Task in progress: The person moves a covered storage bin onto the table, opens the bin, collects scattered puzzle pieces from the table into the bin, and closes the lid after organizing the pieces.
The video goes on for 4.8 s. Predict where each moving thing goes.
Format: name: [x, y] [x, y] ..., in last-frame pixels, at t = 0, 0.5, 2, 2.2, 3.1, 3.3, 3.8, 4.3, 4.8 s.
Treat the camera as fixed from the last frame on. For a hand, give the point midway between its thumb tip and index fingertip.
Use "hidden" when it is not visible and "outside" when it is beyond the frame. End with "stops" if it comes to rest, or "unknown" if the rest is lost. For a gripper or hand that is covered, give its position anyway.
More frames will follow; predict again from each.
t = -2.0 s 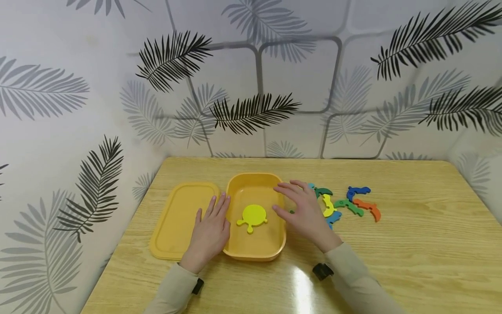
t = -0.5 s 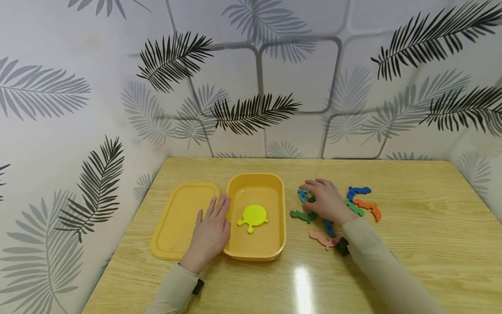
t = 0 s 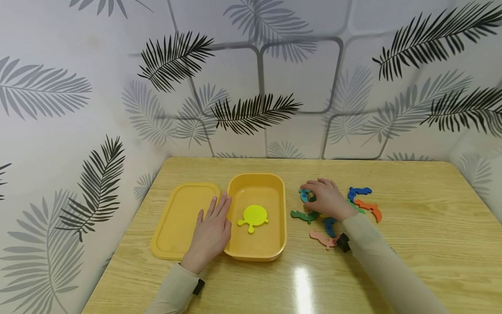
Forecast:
light blue puzzle piece: [304, 194] [304, 193] [303, 190] [299, 190] [272, 194] [265, 198] [252, 207] [254, 213] [254, 213]
right hand: [300, 193] [299, 193] [296, 190] [293, 190] [270, 193] [264, 196] [252, 205] [251, 207] [269, 202]

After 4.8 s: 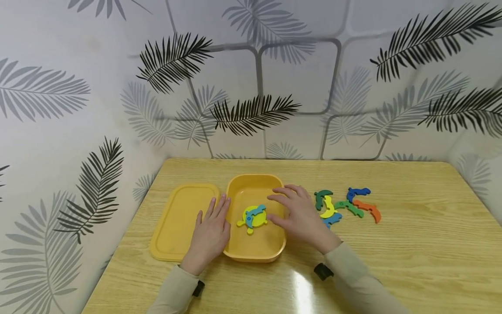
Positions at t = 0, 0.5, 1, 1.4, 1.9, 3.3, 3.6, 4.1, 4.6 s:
dark green curved puzzle piece: [306, 216] [306, 216] [306, 216] [303, 217] [304, 216] [305, 212] [305, 210] [305, 206] [297, 201]
right hand: [268, 203] [289, 199] [296, 208] [298, 212] [298, 213] [298, 208] [299, 206] [299, 202] [292, 197]

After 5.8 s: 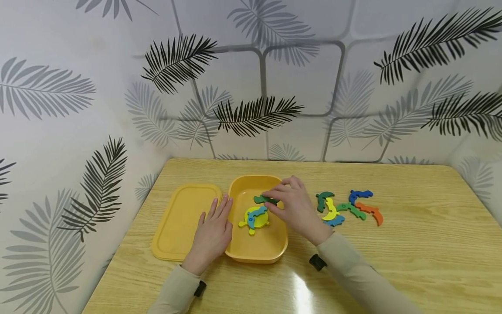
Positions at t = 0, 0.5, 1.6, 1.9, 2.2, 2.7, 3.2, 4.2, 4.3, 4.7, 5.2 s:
dark green curved puzzle piece: [266, 200] [257, 208] [270, 232] stops
right hand: [264, 197] [256, 203] [279, 199] [288, 197] [296, 196] [308, 195] [313, 199] [314, 202] [314, 202] [314, 202] [307, 201]

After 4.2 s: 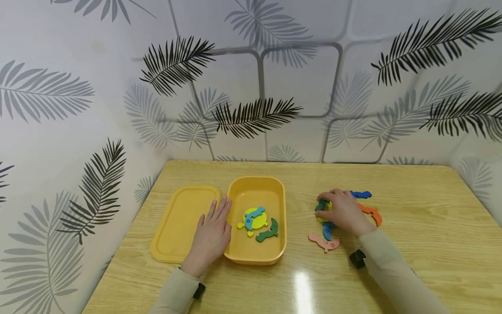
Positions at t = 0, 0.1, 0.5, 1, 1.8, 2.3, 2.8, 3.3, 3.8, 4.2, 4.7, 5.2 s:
dark green curved puzzle piece: [322, 204] [324, 204] [323, 205] [314, 204] [287, 198] [268, 202] [252, 205] [246, 208] [245, 198] stops
right hand: [313, 203] [313, 203] [313, 203] [305, 202] [281, 196] [264, 201] [250, 204] [249, 207] [264, 204] [277, 205] [294, 203] [309, 206]

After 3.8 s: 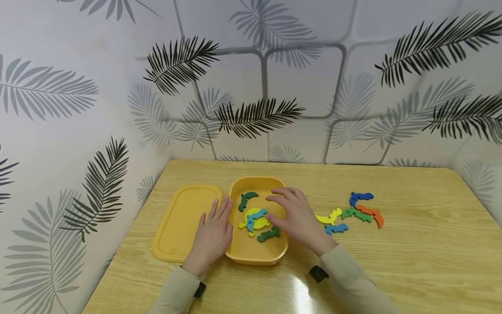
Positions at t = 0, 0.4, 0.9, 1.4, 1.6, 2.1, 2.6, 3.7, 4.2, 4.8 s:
yellow curved puzzle piece: [330, 218] [330, 218] [330, 218] [330, 218] [330, 218] [328, 219] [327, 218] [326, 209] [323, 203] [306, 198]
right hand: [266, 204] [279, 205] [296, 204] [311, 206] [313, 210] [317, 214] [318, 214] [313, 204] [309, 197] [295, 193]

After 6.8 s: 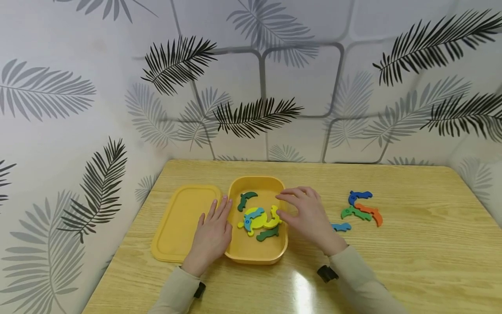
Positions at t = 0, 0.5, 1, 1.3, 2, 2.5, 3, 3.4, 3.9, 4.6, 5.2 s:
pink puzzle piece: [323, 244] [323, 244] [323, 244] [323, 244] [323, 244] [322, 242] [322, 246] [319, 238] [313, 229] [302, 217] [290, 210]
right hand: [275, 201] [291, 202] [307, 210] [313, 218] [313, 237] [318, 242] [315, 238] [313, 232] [309, 224] [297, 213] [287, 206]

